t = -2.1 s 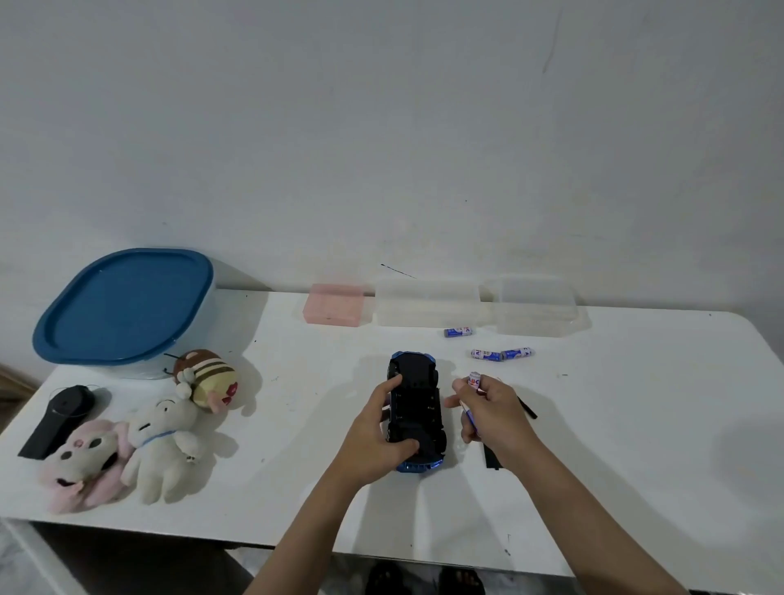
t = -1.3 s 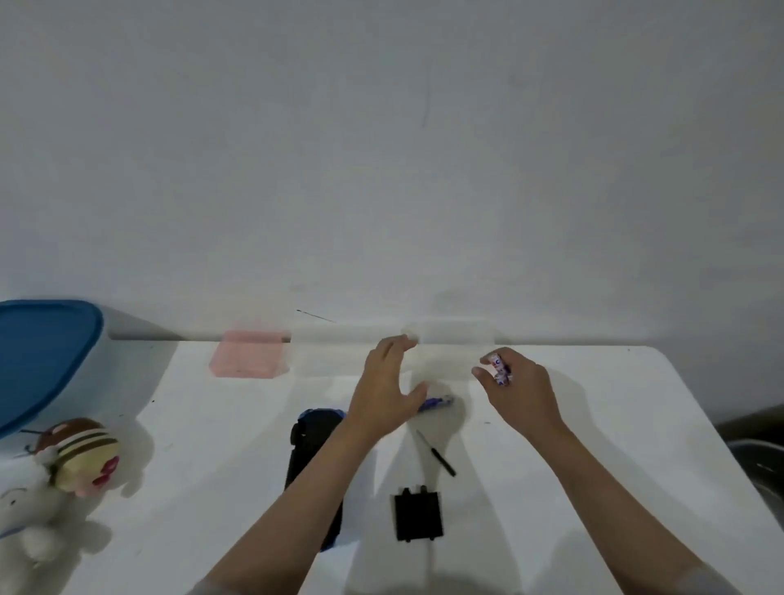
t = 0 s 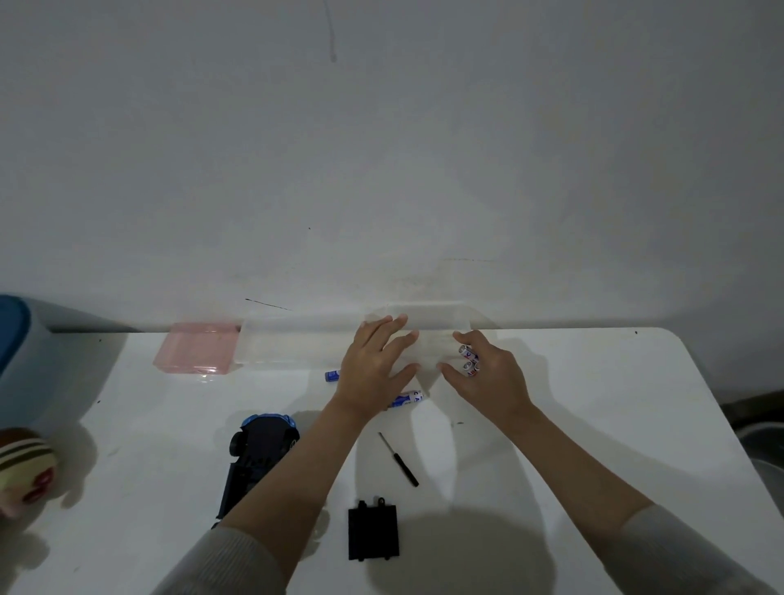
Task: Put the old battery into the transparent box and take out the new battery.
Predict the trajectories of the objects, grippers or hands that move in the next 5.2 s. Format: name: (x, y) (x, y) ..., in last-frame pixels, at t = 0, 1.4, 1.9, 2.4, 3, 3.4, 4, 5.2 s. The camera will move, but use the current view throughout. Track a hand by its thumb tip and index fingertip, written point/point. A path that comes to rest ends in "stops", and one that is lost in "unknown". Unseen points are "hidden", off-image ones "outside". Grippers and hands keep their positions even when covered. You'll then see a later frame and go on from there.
bunch of old batteries: (469, 359) (486, 302) (470, 305) (424, 325) (436, 357) stops
transparent lidded box: (423, 343) (427, 329) (426, 326) (429, 327) (425, 327) (427, 331) (427, 342) (432, 340)
left hand: (416, 362)/(408, 336) (421, 373)/(385, 299) (431, 362)/(390, 276) (428, 364)/(389, 277) (429, 362)/(390, 277) (428, 363)/(391, 280) (419, 370)/(398, 333) (398, 351)/(396, 326)
right hand: (441, 364)/(456, 335) (455, 298)/(472, 294) (448, 300)/(455, 294) (408, 336)/(413, 330) (448, 304)/(454, 302) (467, 286)/(464, 269) (461, 357)/(450, 347) (430, 361)/(435, 349)

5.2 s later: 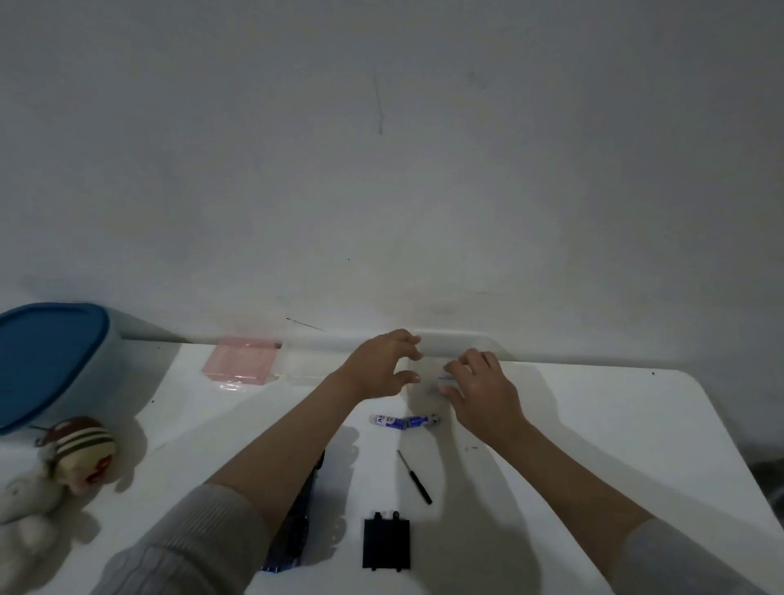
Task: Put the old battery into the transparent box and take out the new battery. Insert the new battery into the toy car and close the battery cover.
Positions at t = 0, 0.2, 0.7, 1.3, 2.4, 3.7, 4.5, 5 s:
blue toy car: (294, 521) (294, 521) (286, 495) (295, 488) (280, 469) (273, 375) (284, 385) (296, 394)
blue AA battery: (357, 395) (357, 395) (357, 395) (343, 397) (313, 397) (224, 364) (231, 378) (244, 383)
blue AA battery: (388, 421) (388, 421) (388, 421) (370, 418) hidden hidden hidden (275, 384)
left hand: (419, 374)/(418, 351) (415, 371)/(416, 349) (292, 481)/(288, 431) (294, 554)/(277, 446) (290, 527)/(251, 427) (280, 432)/(242, 353) (281, 444)/(257, 363) (289, 451)/(270, 366)
right hand: (448, 386)/(453, 375) (446, 388)/(454, 375) (398, 427)/(397, 412) (362, 417)/(366, 385) (329, 398)/(341, 395) (261, 357)/(281, 358) (282, 347)/(304, 379) (261, 343)/(275, 358)

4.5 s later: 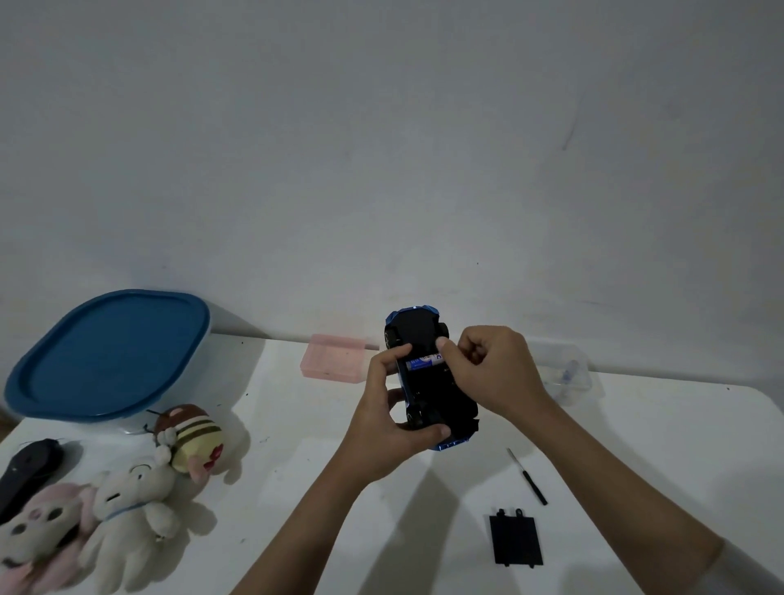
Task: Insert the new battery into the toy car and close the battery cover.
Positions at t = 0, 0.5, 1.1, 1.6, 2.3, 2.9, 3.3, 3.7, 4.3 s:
blue toy car: (429, 378) (439, 387) (436, 387) (434, 388) (442, 389) (433, 376) (426, 367) (422, 375) (415, 407)
blue AA battery: (425, 362) (435, 369) (423, 372) (423, 371) (433, 373) (423, 361) (422, 350) (420, 360) (412, 393)
blue AA battery: hidden (463, 370) (419, 387) (424, 386) (437, 385) (427, 373) (425, 362) (424, 371) (416, 405)
blue AA battery: hidden hidden hidden hidden (449, 375) (451, 370) (449, 365) (429, 384) (420, 417)
left hand: (443, 432)/(417, 353) (454, 439)/(423, 358) (453, 441)/(423, 359) (443, 442)/(420, 363) (456, 442)/(428, 362) (447, 425)/(419, 350) (445, 418)/(411, 343) (440, 430)/(412, 350) (427, 463)/(408, 384)
right hand: (442, 339)/(470, 370) (441, 332)/(452, 347) (411, 392)/(411, 376) (416, 387)/(430, 382) (454, 389)/(441, 358) (437, 368)/(432, 360) (442, 372)/(467, 350) (443, 380)/(447, 372) (441, 418)/(438, 417)

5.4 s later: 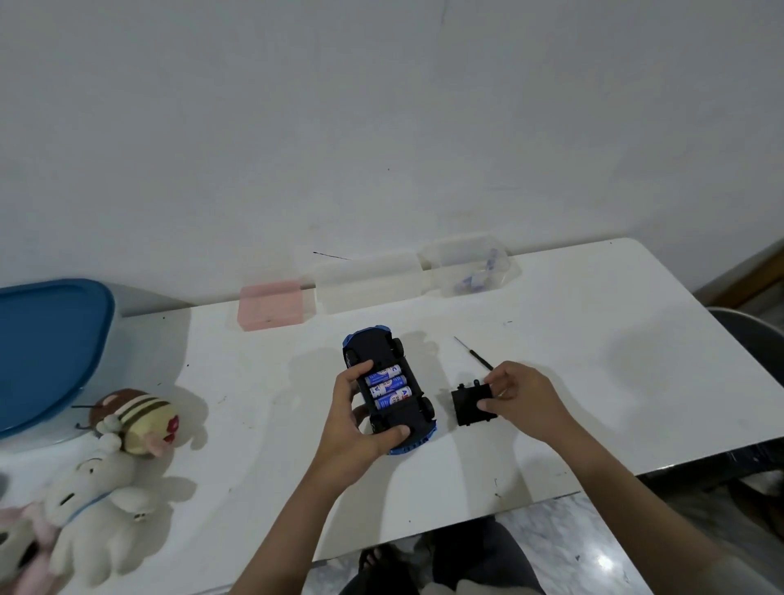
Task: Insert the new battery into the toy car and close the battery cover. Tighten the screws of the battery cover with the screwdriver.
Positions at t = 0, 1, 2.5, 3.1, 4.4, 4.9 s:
blue toy car: (387, 389) (387, 360) (383, 367) (384, 364) (377, 290) (377, 288)
black battery cover: (473, 404) (385, 350) (388, 360) (389, 356) (383, 282) (384, 281)
small black screwdriver: (474, 355) (474, 355) (474, 355) (476, 343) (411, 243) (409, 239)
left hand: (405, 436)/(380, 368) (395, 406)/(370, 328) (376, 363)/(376, 357) (378, 358)/(385, 349) (372, 280)/(377, 270) (371, 281)/(377, 269)
right hand: (481, 408)/(486, 390) (401, 341)/(404, 326) (464, 331)/(463, 327) (480, 352)/(480, 356) (423, 239)/(415, 238) (412, 233)/(404, 242)

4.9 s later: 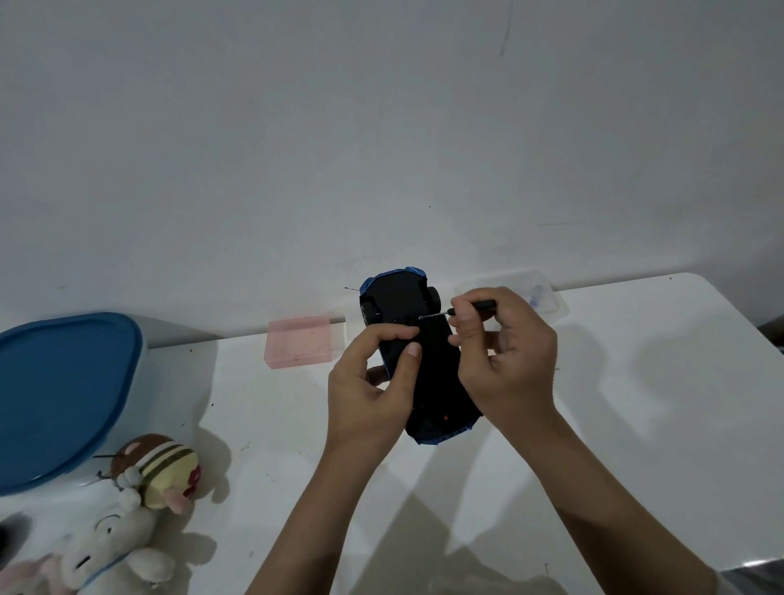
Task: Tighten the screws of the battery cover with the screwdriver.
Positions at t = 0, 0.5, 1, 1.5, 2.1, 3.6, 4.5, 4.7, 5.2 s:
blue toy car: (420, 356) (423, 361) (421, 363) (422, 364) (424, 370) (424, 377) (414, 374) (411, 373) (397, 377)
black battery cover: (429, 350) (430, 353) (428, 355) (429, 356) (432, 361) (432, 369) (421, 365) (418, 365) (404, 367)
small black screwdriver: (463, 309) (440, 293) (430, 297) (430, 298) (438, 305) (437, 312) (429, 310) (428, 312) (433, 339)
left hand: (413, 346)/(421, 334) (413, 345)/(420, 337) (409, 348)/(415, 338) (409, 350)/(417, 342) (413, 355)/(420, 347) (413, 363)/(419, 354) (402, 360)/(408, 351) (400, 359)/(405, 352) (387, 361)/(391, 354)
right hand: (464, 298)/(453, 304) (442, 285)/(450, 257) (437, 283)/(441, 266) (438, 276)/(442, 256) (446, 285)/(451, 268) (445, 293)/(448, 274) (429, 294)/(436, 281) (435, 298)/(437, 286) (440, 342)/(438, 344)

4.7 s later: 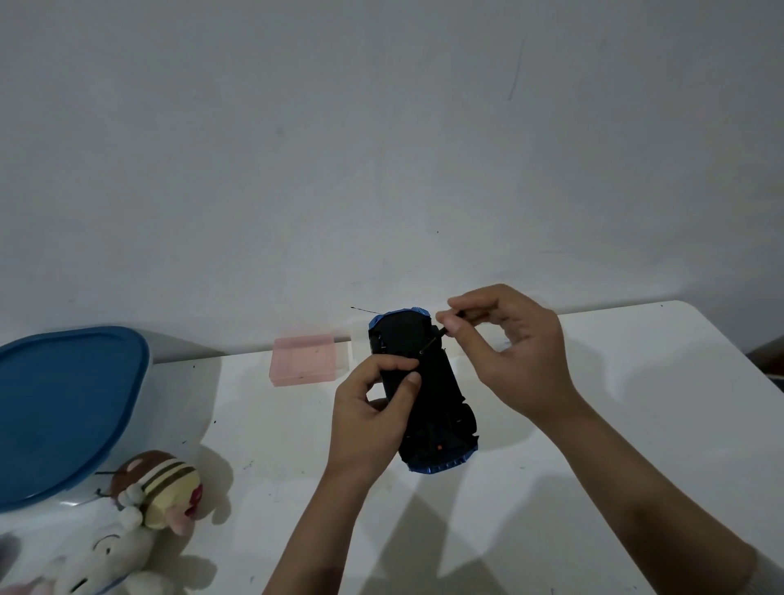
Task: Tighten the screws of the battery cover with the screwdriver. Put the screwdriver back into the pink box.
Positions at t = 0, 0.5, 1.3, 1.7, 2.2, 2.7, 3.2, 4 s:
blue toy car: (423, 390) (409, 395) (426, 446) (417, 451) (394, 465) stops
black battery cover: (430, 383) (416, 385) (436, 433) hidden hidden hidden hidden hidden
small black screwdriver: (442, 331) (444, 357) (467, 425) (476, 424) (469, 433) (417, 385) (372, 350) (314, 304)
left hand: (411, 376)/(418, 369) (399, 379)/(404, 371) (411, 438)/(392, 391) (418, 444)/(411, 400) (430, 458)/(392, 423) (314, 410)/(287, 398) (291, 378)/(256, 342) (306, 382)/(285, 346)
right hand: (449, 317)/(451, 306) (451, 361)/(449, 363) (426, 447)/(430, 404) (444, 442)/(439, 410) (441, 438)/(438, 418) (407, 388)/(404, 411) (304, 381)/(302, 360) (322, 322)/(324, 316)

